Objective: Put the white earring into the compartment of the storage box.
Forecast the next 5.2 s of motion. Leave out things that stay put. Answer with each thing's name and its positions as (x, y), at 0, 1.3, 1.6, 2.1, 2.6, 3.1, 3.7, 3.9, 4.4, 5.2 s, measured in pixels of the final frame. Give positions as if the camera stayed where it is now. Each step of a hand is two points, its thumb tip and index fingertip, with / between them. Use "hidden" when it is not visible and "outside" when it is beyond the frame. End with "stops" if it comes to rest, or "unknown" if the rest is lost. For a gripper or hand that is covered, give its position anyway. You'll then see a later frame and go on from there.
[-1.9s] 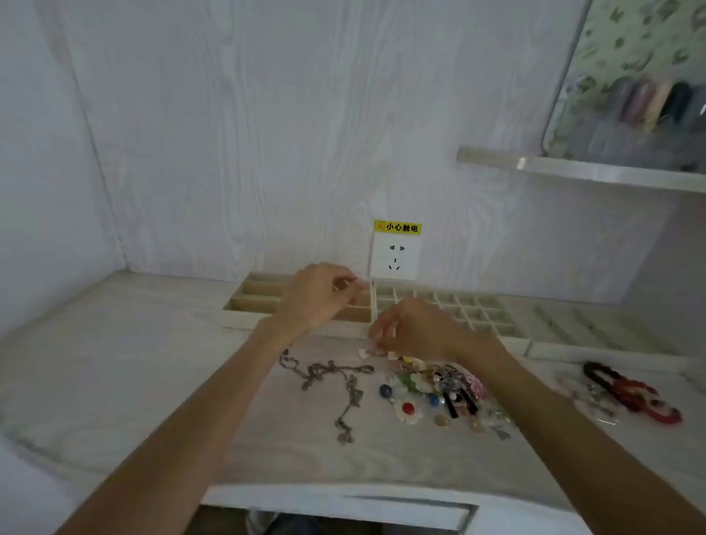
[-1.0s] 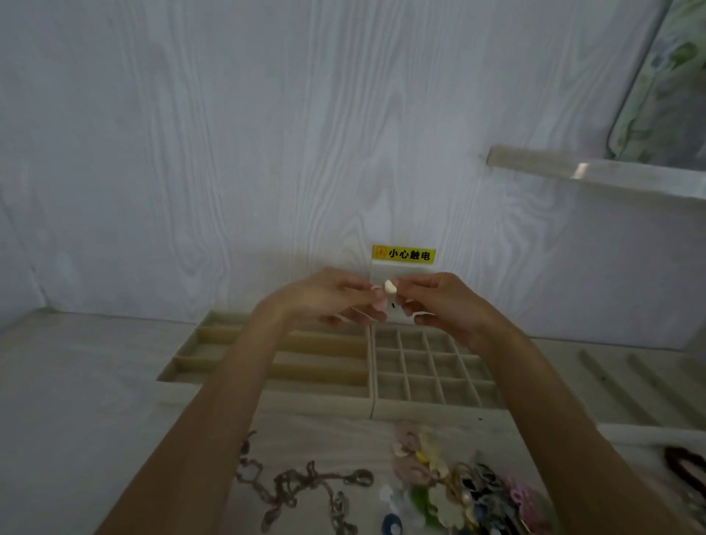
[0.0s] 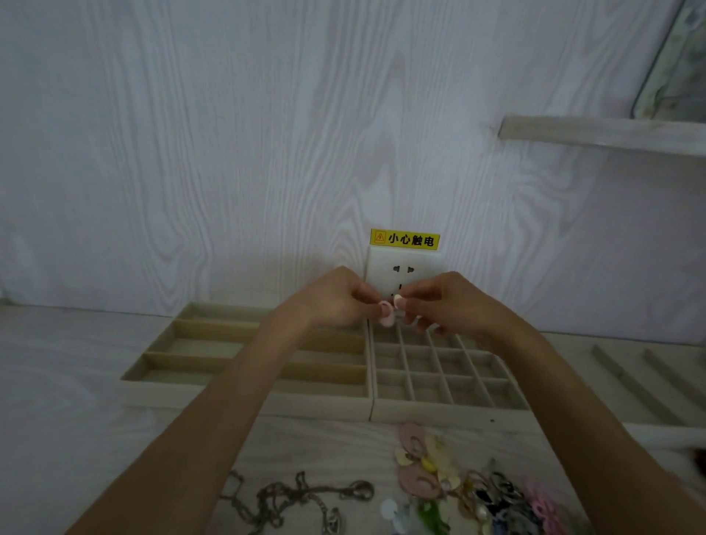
white heart earring with pink hoop: (392, 308) (385, 334) stops
pink hoop earring with white heart: (416, 478) (416, 478) (416, 478) (416, 478) (416, 478) (430, 476) (426, 391) (429, 371) (416, 286) (383, 327)
left hand: (398, 312)/(394, 315) (367, 307)/(368, 305) (389, 288)/(386, 298) (408, 442)/(422, 435) (424, 491)/(436, 467) (382, 453)/(406, 442) (413, 434)/(423, 370) (422, 414)/(432, 374) (408, 278)/(413, 275) (382, 317)/(381, 313)
right hand: (395, 298)/(389, 302) (389, 326)/(389, 316) (405, 339)/(405, 334) (437, 443)/(427, 436) (438, 445)/(435, 464) (443, 510)/(412, 468) (439, 396)/(420, 381) (441, 386)/(427, 367) (415, 295)/(410, 295) (379, 328)/(406, 351)

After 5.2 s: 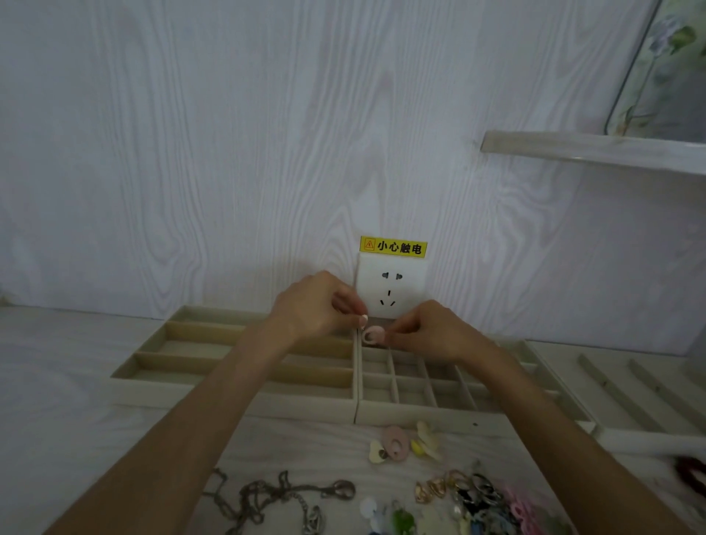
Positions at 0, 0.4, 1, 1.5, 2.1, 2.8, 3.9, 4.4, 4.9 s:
left hand: (370, 322)/(370, 318) (372, 330)/(371, 324) (375, 321)/(371, 311) (370, 327)/(372, 321) (363, 320)/(376, 326) (372, 325)/(362, 336) (370, 327)/(373, 340) (373, 324)/(370, 338) (355, 295)/(369, 299)
right hand: (368, 333)/(392, 355) (385, 333)/(368, 332) (398, 338)/(364, 335) (404, 342)/(365, 343) (414, 321)/(377, 321) (401, 326)/(371, 327) (414, 338)/(374, 328) (400, 327)/(371, 327) (431, 329)/(408, 326)

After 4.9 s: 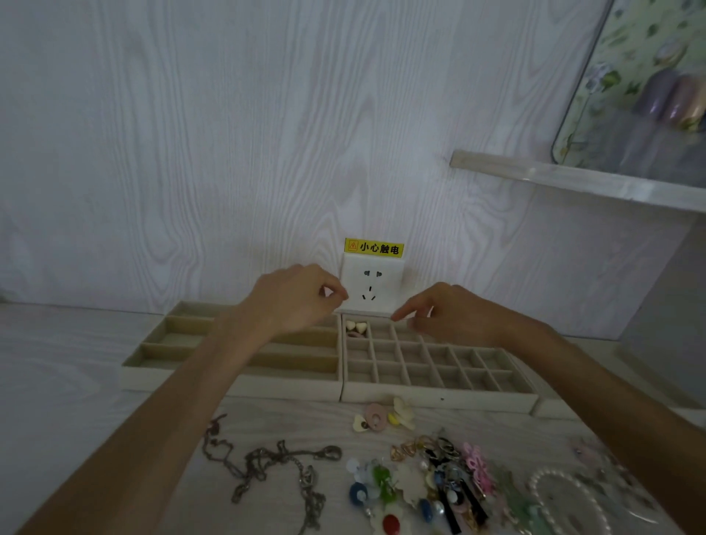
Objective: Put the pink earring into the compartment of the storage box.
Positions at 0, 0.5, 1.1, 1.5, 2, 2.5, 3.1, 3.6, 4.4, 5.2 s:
pink hoop earring with white heart: (372, 418) (372, 418) (376, 421) (373, 364) (367, 306) (381, 320) (380, 331) stops
left hand: (341, 291)/(353, 295) (366, 344)/(364, 344) (379, 427)/(383, 413) (378, 382)/(375, 355) (375, 303)/(375, 295) (380, 308)/(380, 301) (382, 313)/(390, 304) (387, 321)/(390, 316) (366, 311)/(375, 311) (366, 305)/(374, 306)
right hand: (406, 320)/(387, 318) (402, 401)/(398, 401) (397, 432)/(390, 403) (381, 430)/(374, 359) (372, 317)/(369, 300) (379, 321)/(377, 313) (382, 326)/(380, 322) (397, 326)/(382, 321) (413, 325)/(382, 325) (416, 326)/(400, 326)

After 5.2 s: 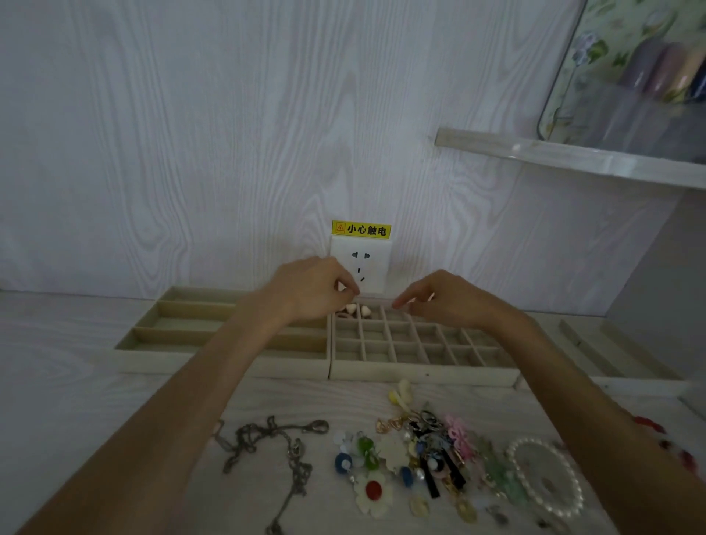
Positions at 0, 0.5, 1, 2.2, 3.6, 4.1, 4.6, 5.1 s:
pink hoop earring with white heart: hidden hidden hidden hidden (428, 383) (386, 325) (390, 287) (376, 282)
tangled bunch of bow and flower earrings: (410, 452) (410, 452) (410, 452) (409, 434) (347, 449) stops
left hand: (354, 286)/(363, 288) (376, 410)/(389, 406) (366, 444)/(382, 401) (418, 445)/(435, 403) (430, 421)/(439, 363) (398, 323)/(392, 325) (390, 304)/(393, 293) (382, 292)/(382, 281)
right hand: (404, 306)/(388, 306) (427, 408)/(404, 407) (543, 476)/(506, 426) (437, 447)/(420, 433) (431, 388)/(419, 371) (388, 338)/(384, 304) (385, 280)/(386, 281) (375, 275)/(379, 272)

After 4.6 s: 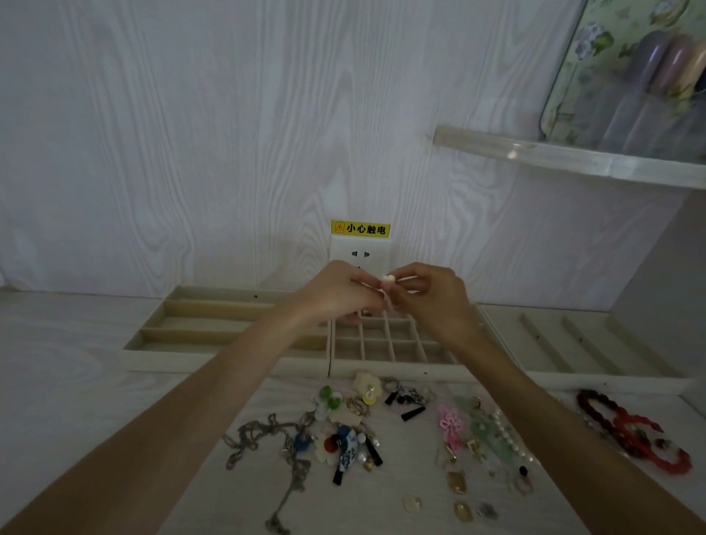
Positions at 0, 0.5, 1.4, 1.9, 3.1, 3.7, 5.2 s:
pink hoop earring with white heart: (387, 287) (375, 281) (379, 306) (374, 308) (366, 308) (372, 309) (375, 308)
left hand: (388, 304)/(391, 292) (381, 290)/(381, 279) (380, 304)/(379, 295) (368, 302)/(374, 298) (360, 295)/(367, 301) (363, 292)/(354, 300) (365, 294)/(364, 304)
right hand: (383, 280)/(384, 281) (374, 274)/(377, 271) (379, 299)/(382, 294) (369, 306)/(370, 300) (387, 309)/(358, 295) (389, 299)/(369, 298) (393, 297)/(370, 293)

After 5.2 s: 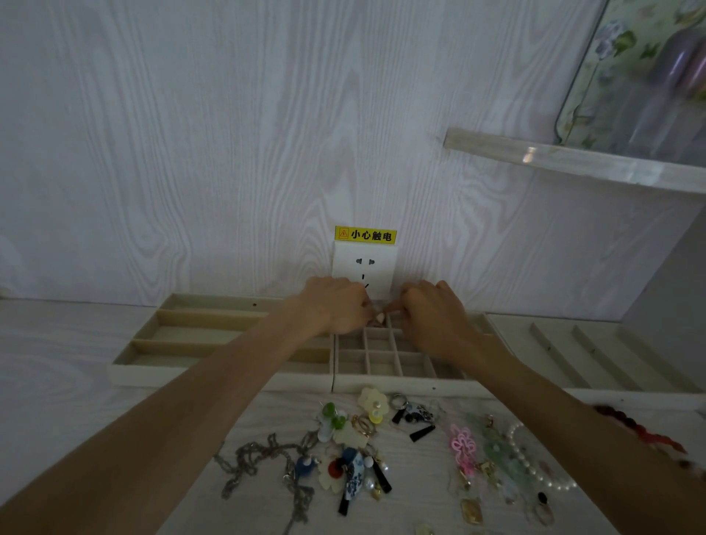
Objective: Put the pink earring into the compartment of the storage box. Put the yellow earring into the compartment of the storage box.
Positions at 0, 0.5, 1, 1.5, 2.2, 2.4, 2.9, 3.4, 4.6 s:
yellow flower earring: (373, 405) (373, 405) (369, 402) (376, 366) (414, 303) (401, 313) (397, 317) (399, 317) hidden
yellow flower earring: hidden hidden hidden (374, 411) (374, 411) (374, 411) (374, 411) (374, 411) (416, 304)
left hand: (370, 303)/(368, 313) (340, 308)/(346, 312) (359, 400)/(383, 384) (381, 383)/(383, 374) (365, 308)/(366, 289) (335, 324)/(344, 312) (321, 329)/(333, 320) (322, 329)/(327, 324) (421, 300)/(424, 302)
right hand: (399, 307)/(374, 302) (434, 351)/(412, 343) (373, 416)/(354, 388) (401, 362)/(402, 358) (412, 302)/(415, 296) (398, 310)/(402, 306) (392, 316)/(397, 313) (396, 318)/(399, 313) (427, 313)/(423, 302)

